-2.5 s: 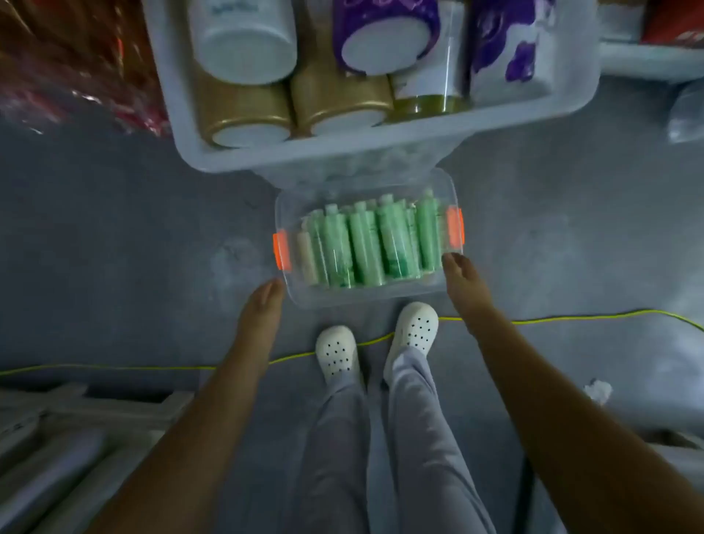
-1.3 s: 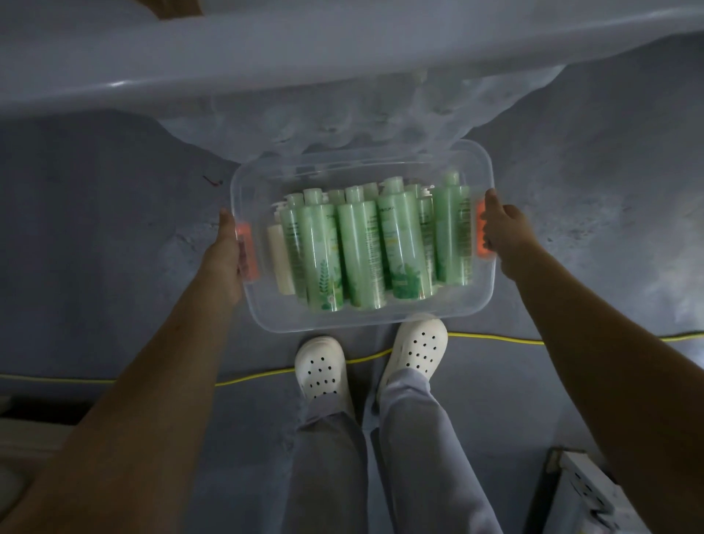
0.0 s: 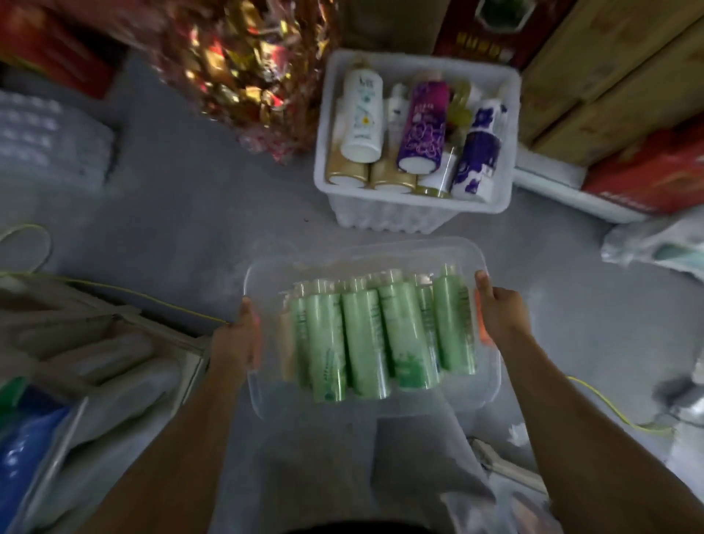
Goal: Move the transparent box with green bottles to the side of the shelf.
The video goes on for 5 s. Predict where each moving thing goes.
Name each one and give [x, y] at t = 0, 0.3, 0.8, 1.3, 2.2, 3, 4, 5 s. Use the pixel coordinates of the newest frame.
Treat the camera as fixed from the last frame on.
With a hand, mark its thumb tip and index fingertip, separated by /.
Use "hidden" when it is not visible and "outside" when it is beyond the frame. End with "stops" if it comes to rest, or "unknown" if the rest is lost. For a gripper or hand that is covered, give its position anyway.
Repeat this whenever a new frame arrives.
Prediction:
transparent box with orange latches: [372, 330] [374, 384] [348, 508] outside outside outside outside outside
left hand: [245, 294]/[252, 333] [218, 383]/[239, 403] outside outside outside outside outside outside
right hand: [481, 272]/[481, 310] [485, 289]/[489, 339] [374, 369]/[405, 362] outside/[243, 529] outside outside outside outside

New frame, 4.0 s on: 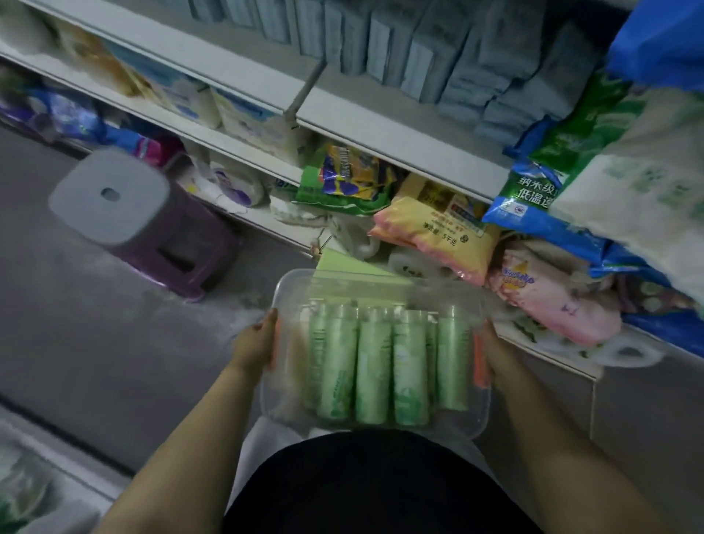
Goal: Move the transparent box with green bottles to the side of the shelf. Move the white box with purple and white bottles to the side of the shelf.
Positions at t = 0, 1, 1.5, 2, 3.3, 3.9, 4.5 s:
transparent box with orange latches: [377, 355] [357, 292] [354, 296] [354, 296] hidden hidden hidden
left hand: [273, 307]/[280, 333] [294, 242]/[283, 258] [307, 290]/[301, 287] [464, 343]/[459, 339] outside outside outside
right hand: [475, 310]/[461, 342] [436, 287]/[435, 301] [440, 343]/[434, 342] [589, 398]/[568, 385] unknown

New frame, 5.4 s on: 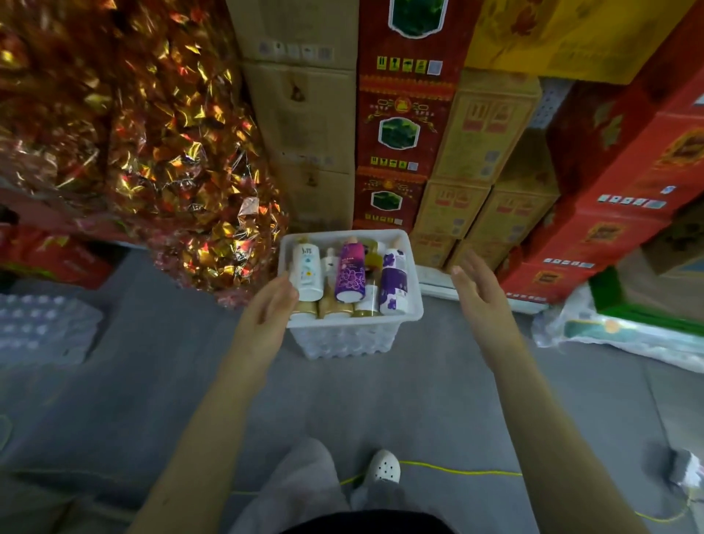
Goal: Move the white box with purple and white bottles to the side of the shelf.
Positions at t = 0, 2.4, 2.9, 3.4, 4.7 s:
white box of purple and white bottles: [350, 277] [349, 285] [350, 286] [351, 286] [434, 436]
right hand: [455, 266]/[466, 246] [410, 255]/[408, 268] [410, 255]/[406, 269] [415, 260]/[414, 274] [570, 533]/outside

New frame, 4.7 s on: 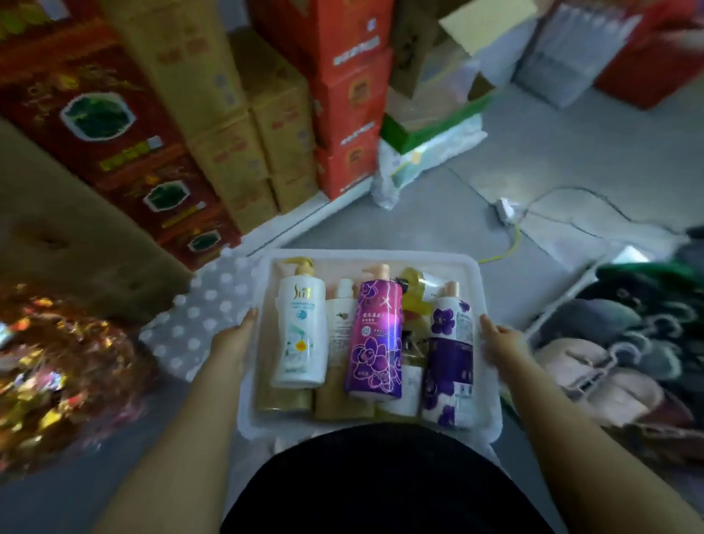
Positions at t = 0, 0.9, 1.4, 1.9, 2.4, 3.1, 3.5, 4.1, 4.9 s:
white box of purple and white bottles: [371, 347] [455, 466] outside outside outside outside outside hidden hidden
left hand: [258, 305]/[251, 321] [455, 325]/[417, 328] [598, 519]/[525, 482] outside outside outside outside unknown
right hand: [482, 314]/[481, 335] outside outside outside outside unknown

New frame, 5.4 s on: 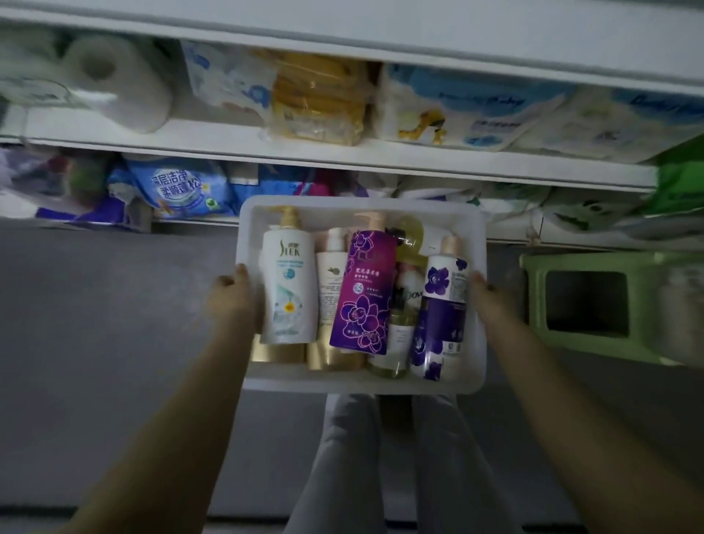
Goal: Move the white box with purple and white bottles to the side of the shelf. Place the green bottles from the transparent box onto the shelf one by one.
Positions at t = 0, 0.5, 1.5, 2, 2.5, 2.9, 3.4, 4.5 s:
left hand: [240, 264]/[242, 280] [288, 282]/[254, 275] outside outside outside outside outside outside
right hand: [476, 267]/[476, 287] [455, 291]/[480, 277] outside outside outside outside outside outside

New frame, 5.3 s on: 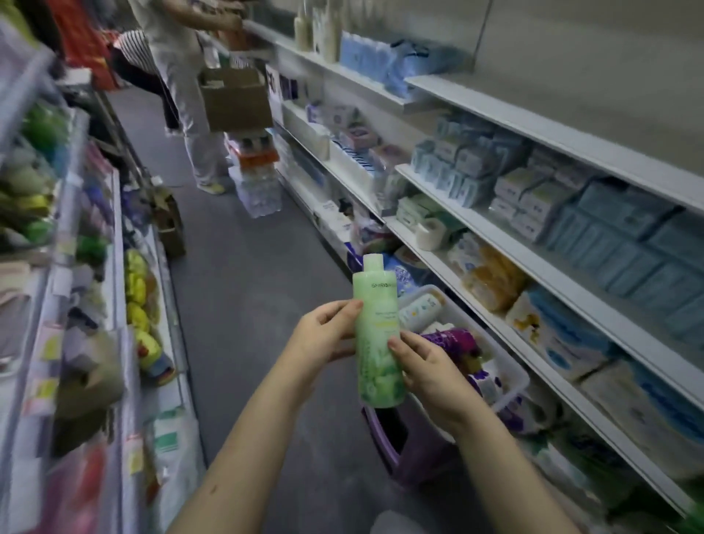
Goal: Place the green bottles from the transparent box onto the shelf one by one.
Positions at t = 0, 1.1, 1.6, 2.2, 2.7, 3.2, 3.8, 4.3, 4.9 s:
green bottle: [378, 333] [382, 107] [451, 56] [487, 65] [495, 62] [507, 59] [503, 69] [503, 69] hidden
left hand: [359, 305]/[368, 307] [329, 78]/[336, 78] [400, 35]/[406, 33] [445, 47]/[452, 44] [444, 59]/[452, 56] [443, 62]/[451, 60] [448, 56]/[457, 51] [423, 97]/[440, 92] [419, 234]/[438, 241]
right hand: [387, 344]/[372, 333] [358, 89]/[364, 86] [425, 46]/[429, 37] [461, 53]/[472, 44] [462, 56]/[481, 45] [475, 56]/[490, 47] [471, 48]/[489, 37] [407, 114]/[425, 108] [399, 289]/[425, 297]

